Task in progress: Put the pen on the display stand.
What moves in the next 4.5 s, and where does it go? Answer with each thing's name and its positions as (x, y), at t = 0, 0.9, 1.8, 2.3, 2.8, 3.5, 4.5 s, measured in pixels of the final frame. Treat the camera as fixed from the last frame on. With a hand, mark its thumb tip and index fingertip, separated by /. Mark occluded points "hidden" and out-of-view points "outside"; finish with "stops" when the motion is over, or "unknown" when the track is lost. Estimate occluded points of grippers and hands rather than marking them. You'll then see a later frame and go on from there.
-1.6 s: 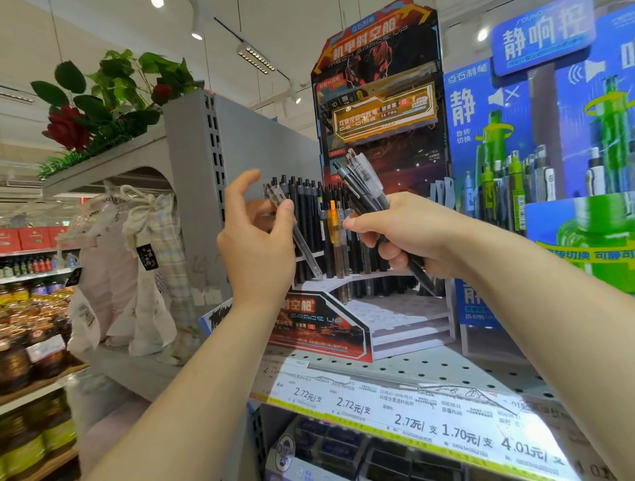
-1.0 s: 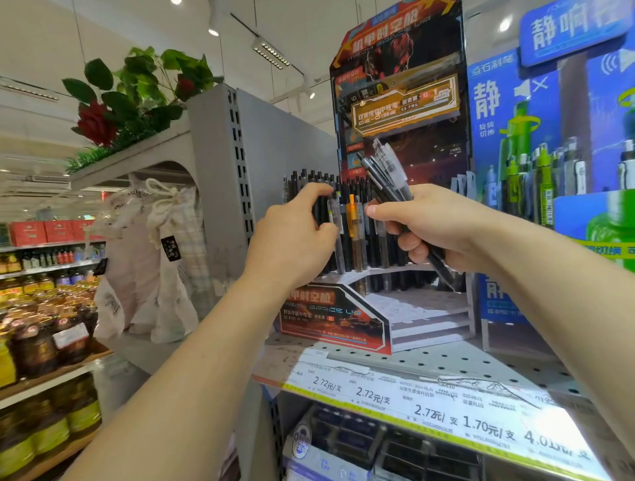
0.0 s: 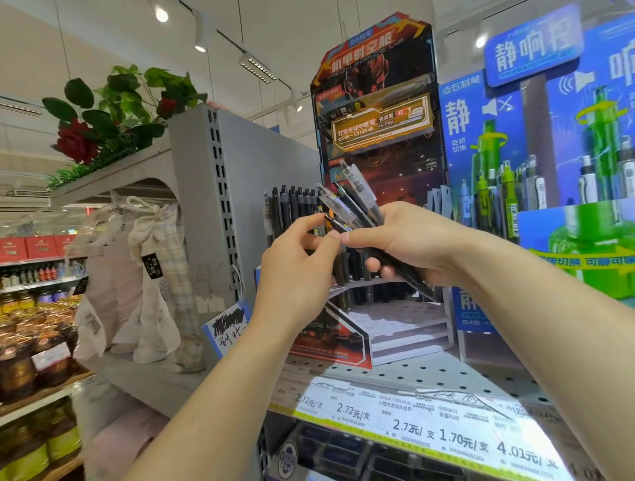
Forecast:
black gel pen: (377, 255) (288, 219) (319, 236) (317, 234) hidden hidden hidden
clear gel pen: (357, 226) (369, 215) (366, 222) (365, 225) (334, 241) (285, 250) (313, 249)
black pen with gray clip: hidden hidden (385, 233) (388, 236) (371, 251) (382, 238) (374, 243)
clear gel pen: (380, 216) (392, 206) (386, 204) (386, 205) (371, 220) (377, 214) (377, 212)
left hand: (332, 225)/(328, 207) (245, 201)/(252, 191) (313, 236)/(320, 187) (320, 241)/(331, 198) (299, 210)/(305, 217) (266, 216)/(232, 184) (308, 242)/(311, 201)
right hand: (334, 236)/(331, 239) (350, 208)/(350, 219) (355, 199)/(347, 218) (357, 224)/(353, 227) (329, 244)/(324, 240) (349, 215)/(335, 224) (353, 227)/(351, 237)

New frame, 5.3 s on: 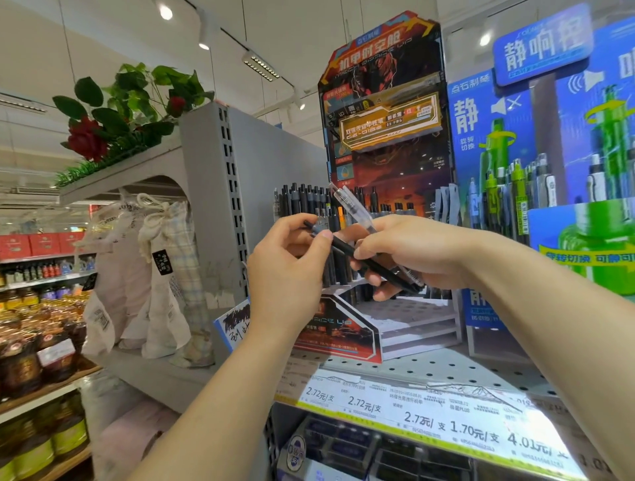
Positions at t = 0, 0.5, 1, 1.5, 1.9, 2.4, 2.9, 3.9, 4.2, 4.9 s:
black pen with gray clip: (362, 259) (292, 251) (313, 247) (329, 246) (329, 246) hidden hidden hidden hidden hidden
clear gel pen: (375, 234) (393, 213) (383, 221) (381, 224) (376, 224) (335, 242) (295, 247) (318, 250) (313, 248) hidden
left hand: (324, 227)/(322, 218) (267, 227)/(251, 202) (294, 216)/(292, 182) (326, 240)/(328, 187) (331, 225)/(325, 179) (306, 224)/(307, 199) (272, 218)/(266, 195) (304, 234)/(313, 203) (305, 239)/(306, 195) (627, 441)/(604, 362)
right hand: (352, 252)/(331, 245) (360, 196)/(358, 203) (376, 213)/(356, 209) (374, 217)/(352, 215) (362, 221)/(346, 216) (336, 250)/(325, 221) (345, 266)/(333, 201) (350, 274)/(328, 212) (344, 287)/(332, 227) unknown

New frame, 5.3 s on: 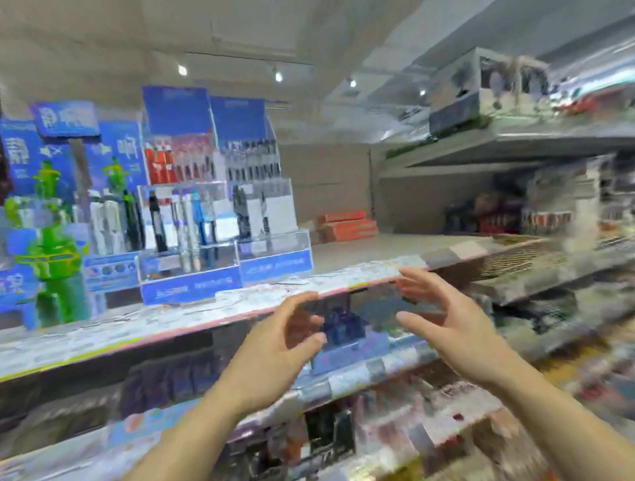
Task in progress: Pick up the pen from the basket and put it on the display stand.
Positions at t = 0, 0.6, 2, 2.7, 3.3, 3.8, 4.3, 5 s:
bunch of black and clear pens: hidden hidden (477, 261) (470, 246) (468, 239) stops
black gel pen: hidden hidden hidden hidden (468, 256) (473, 255) (479, 255) (466, 240)
left hand: (325, 341)/(325, 302) (423, 232)/(420, 212) (477, 265)/(472, 264) (469, 244)/(468, 239) (468, 236)/(456, 233) unknown
right hand: (395, 318)/(396, 270) (467, 244)/(454, 218) (464, 250)/(446, 245) (467, 250)/(463, 249) (461, 242)/(461, 243) (461, 241)/(457, 239) stops

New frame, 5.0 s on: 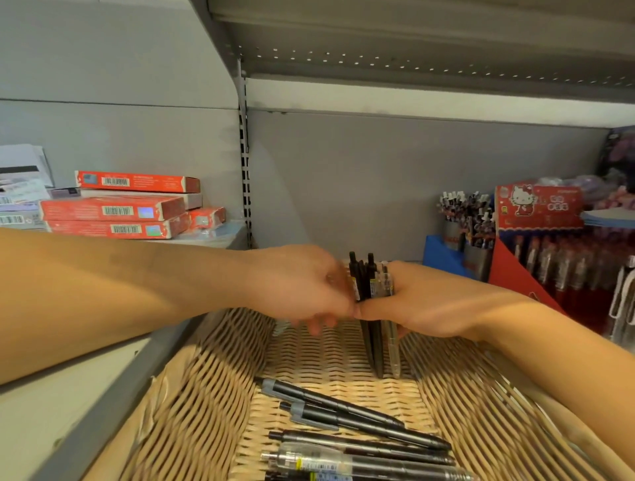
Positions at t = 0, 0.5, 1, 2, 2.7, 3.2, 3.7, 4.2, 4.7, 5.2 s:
bunch of black and clear pens: (379, 312) (380, 313) (384, 304) (388, 321) (387, 326) (388, 322) (389, 319) (390, 316) (383, 321) (388, 316)
black gel pen: (365, 312) (366, 307) (377, 304) hidden hidden hidden hidden hidden hidden hidden
black pen with gray clip: (330, 403) (357, 379) (355, 306) (375, 323) hidden hidden hidden hidden hidden hidden
black pen with gray clip: (365, 425) (365, 425) (365, 425) (369, 421) (359, 326) hidden hidden hidden hidden hidden
clear gel pen: hidden hidden hidden hidden hidden hidden hidden (371, 343) (370, 320) (374, 312)
clear gel pen: hidden hidden hidden hidden hidden hidden hidden (374, 393) (374, 393) (375, 360)
left hand: (359, 311)/(356, 308) (326, 367)/(327, 363) (366, 276)/(363, 260) (310, 396)/(311, 386) (375, 295)/(367, 270) unknown
right hand: (340, 305)/(330, 302) (347, 310)/(337, 300) (346, 299)/(341, 284) (356, 322)/(362, 322) (352, 324)/(352, 321) unknown

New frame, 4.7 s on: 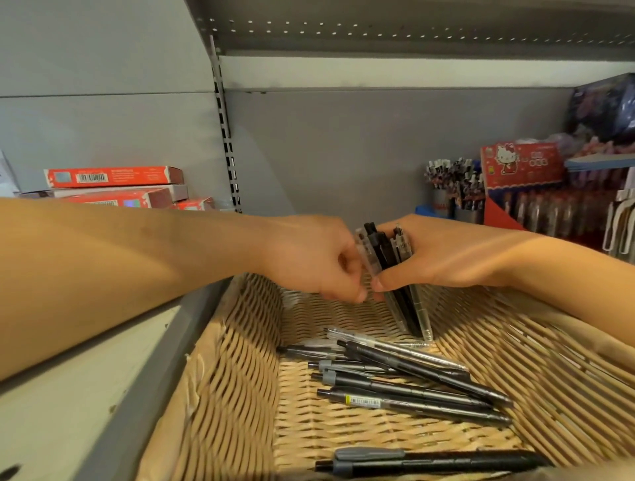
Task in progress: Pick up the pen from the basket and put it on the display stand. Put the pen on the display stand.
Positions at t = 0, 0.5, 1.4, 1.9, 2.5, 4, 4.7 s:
bunch of black and clear pens: (397, 281) (400, 275) (403, 270) (191, 118) outside hidden hidden
clear gel pen: (383, 282) (386, 274) (394, 273) hidden hidden hidden hidden
clear gel pen: (397, 350) (394, 318) (378, 269) hidden hidden hidden hidden
left hand: (370, 293)/(358, 295) (366, 305)/(354, 315) (377, 254)/(366, 250) outside outside unknown
right hand: (367, 285)/(357, 275) (367, 275)/(361, 273) (365, 274)/(349, 269) (123, 85)/(84, 47) outside unknown

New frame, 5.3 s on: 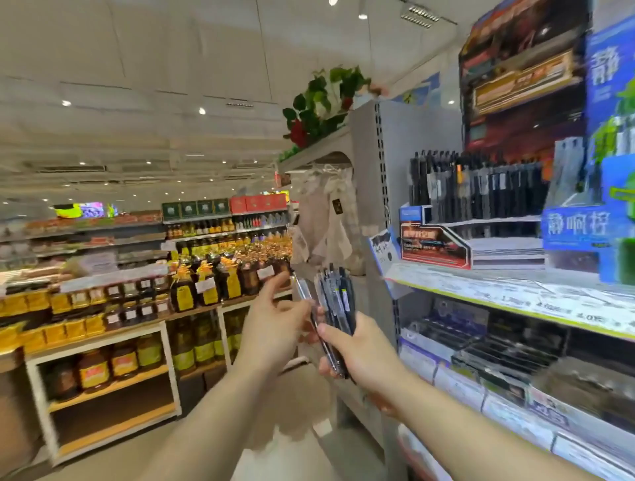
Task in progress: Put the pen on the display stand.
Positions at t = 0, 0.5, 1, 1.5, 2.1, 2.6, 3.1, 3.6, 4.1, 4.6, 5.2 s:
bunch of black and clear pens: (339, 317) (433, 196) (504, 139) (482, 168) (509, 142) (539, 148) (544, 149) (531, 152) (555, 141) (556, 143) (537, 155)
clear gel pen: (316, 319) (370, 204) (414, 188) (436, 196) stops
clear gel pen: hidden hidden hidden (460, 178) (443, 146) (496, 196) (511, 204) (510, 217) (510, 217) (510, 217) hidden
black pen with gray clip: hidden hidden hidden hidden (494, 144) (525, 147) (532, 148) (502, 168) (500, 184) (517, 200) (520, 207)
left hand: (307, 292)/(295, 266) (362, 193)/(343, 175) (419, 174)/(408, 151) (430, 181)/(445, 161) (423, 126)/(422, 117) (506, 166)/(500, 154) (506, 197)/(524, 165) (480, 155)/(476, 143) (499, 170)/(482, 140) (514, 178)/(514, 155) (521, 200)/(531, 157)
right hand: (317, 324)/(316, 317) (414, 200)/(411, 193) (479, 147)/(477, 141) (460, 180)/(459, 182) (489, 155)/(483, 154) (516, 150)/(509, 148) (526, 148)/(523, 148) (506, 162)/(497, 161) (532, 146)/(521, 146) (528, 126)/(539, 124) (518, 140)/(523, 150)

